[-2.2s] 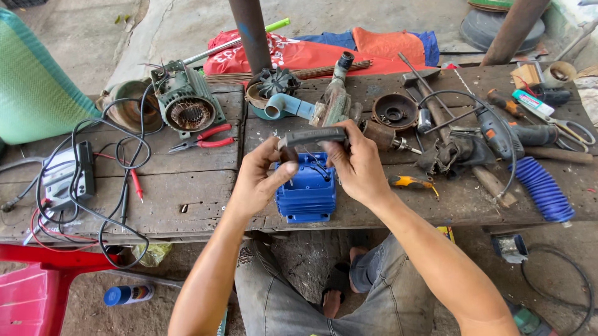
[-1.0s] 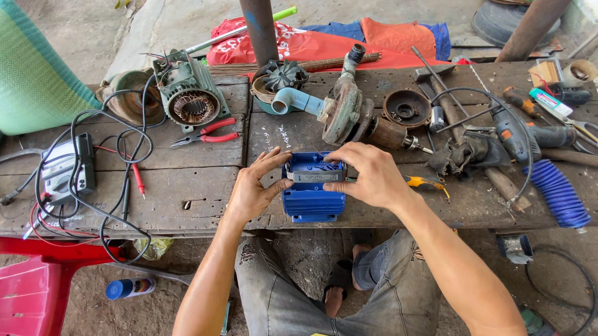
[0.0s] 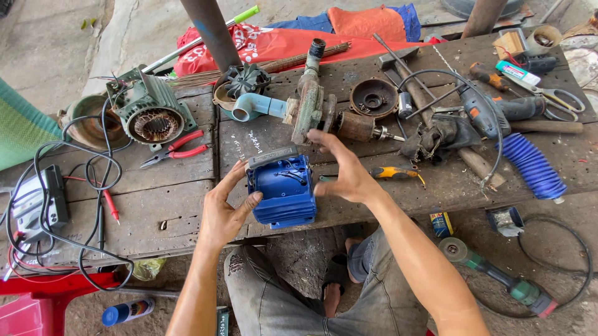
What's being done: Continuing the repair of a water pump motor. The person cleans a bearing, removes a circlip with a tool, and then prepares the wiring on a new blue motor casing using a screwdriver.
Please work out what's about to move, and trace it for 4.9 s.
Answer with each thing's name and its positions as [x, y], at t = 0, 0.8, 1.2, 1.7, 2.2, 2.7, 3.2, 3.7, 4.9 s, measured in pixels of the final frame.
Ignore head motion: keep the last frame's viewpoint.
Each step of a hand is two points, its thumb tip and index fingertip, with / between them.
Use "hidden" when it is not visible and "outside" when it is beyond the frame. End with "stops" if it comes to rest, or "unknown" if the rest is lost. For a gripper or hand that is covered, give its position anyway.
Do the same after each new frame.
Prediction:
blue motor casing: [282, 190] [288, 182] [299, 166] [299, 166] [299, 166] [299, 166] [296, 165] [306, 166] [301, 155]
small screw: hidden hidden hidden hidden hidden hidden [332, 193] [385, 99] hidden
left hand: [261, 192]/[248, 163] [239, 164]/[237, 139] [305, 190]/[298, 160] [271, 229]/[255, 202] [287, 220]/[283, 197] [309, 184]/[313, 147] [308, 192]/[294, 178] [307, 179]/[298, 180] [307, 180]/[298, 177]
right hand: [310, 197]/[308, 136] [332, 168]/[335, 137] [387, 104]/[383, 86] [362, 107]/[353, 101] [369, 109]/[361, 103] [364, 96]/[365, 98] [326, 195]/[333, 191] [380, 105]/[380, 102] [335, 161]/[336, 158]

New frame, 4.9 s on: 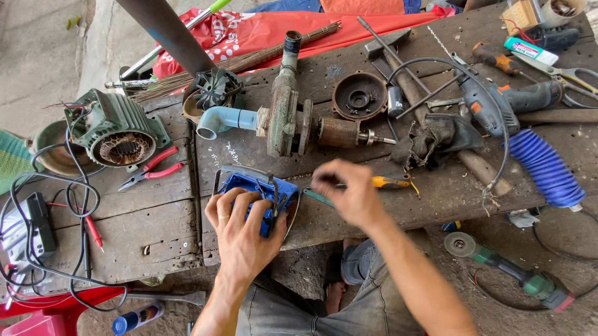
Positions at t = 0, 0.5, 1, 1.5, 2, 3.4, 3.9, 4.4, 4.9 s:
blue motor casing: [259, 199] [261, 201] [262, 201] [257, 202] [257, 202] [256, 203] [257, 202] [256, 202] [252, 215]
left hand: [281, 210]/[269, 209] [279, 212]/[274, 216] [279, 213]/[274, 218] [279, 212]/[275, 215] [278, 213]/[276, 214] [280, 211]/[276, 215] [280, 210]/[276, 213] [280, 210]/[275, 212] [270, 234]/[258, 211]
right hand: [314, 182]/[315, 178] [289, 204]/[288, 201] [287, 205]/[289, 204] [287, 206]/[286, 206] [286, 206]/[284, 205] [285, 203]/[285, 201] [287, 203]/[287, 203] [285, 201]/[288, 203] [285, 202]/[294, 204]

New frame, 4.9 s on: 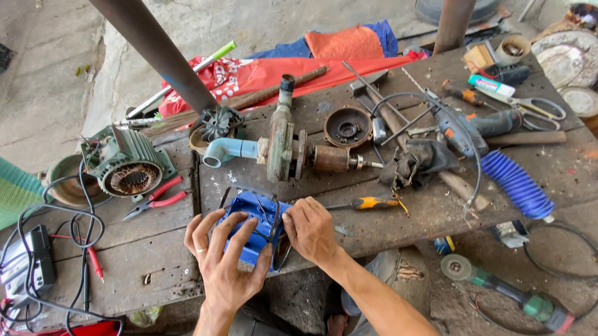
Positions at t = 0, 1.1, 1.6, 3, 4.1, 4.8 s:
small screw: hidden [332, 163] [277, 242] [270, 247] hidden [271, 246]
left hand: [269, 244]/[258, 223] [250, 254]/[248, 238] [247, 253]/[263, 233] [272, 231]/[271, 233] [265, 237]/[275, 234] [269, 242]/[281, 232]
right hand: [281, 218]/[290, 221] [336, 168]/[332, 160] [283, 251]/[282, 244] [272, 252]/[273, 250] [271, 250]/[281, 250] [271, 250]/[274, 248]

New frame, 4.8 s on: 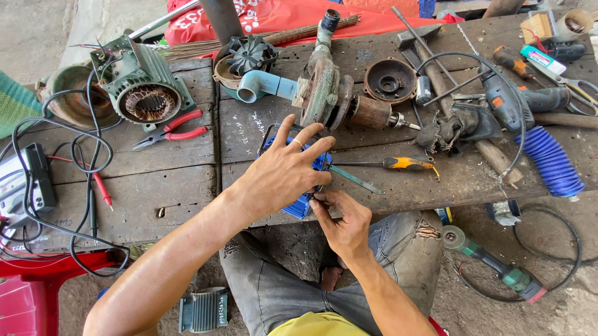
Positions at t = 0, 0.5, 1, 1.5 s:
left hand: [308, 192]/[324, 183] [308, 191]/[326, 181] [317, 188]/[335, 162] [300, 259]/[301, 223]
right hand: [311, 200]/[314, 198] [311, 200]/[314, 198] [313, 196]/[318, 204] [431, 85]/[446, 79]

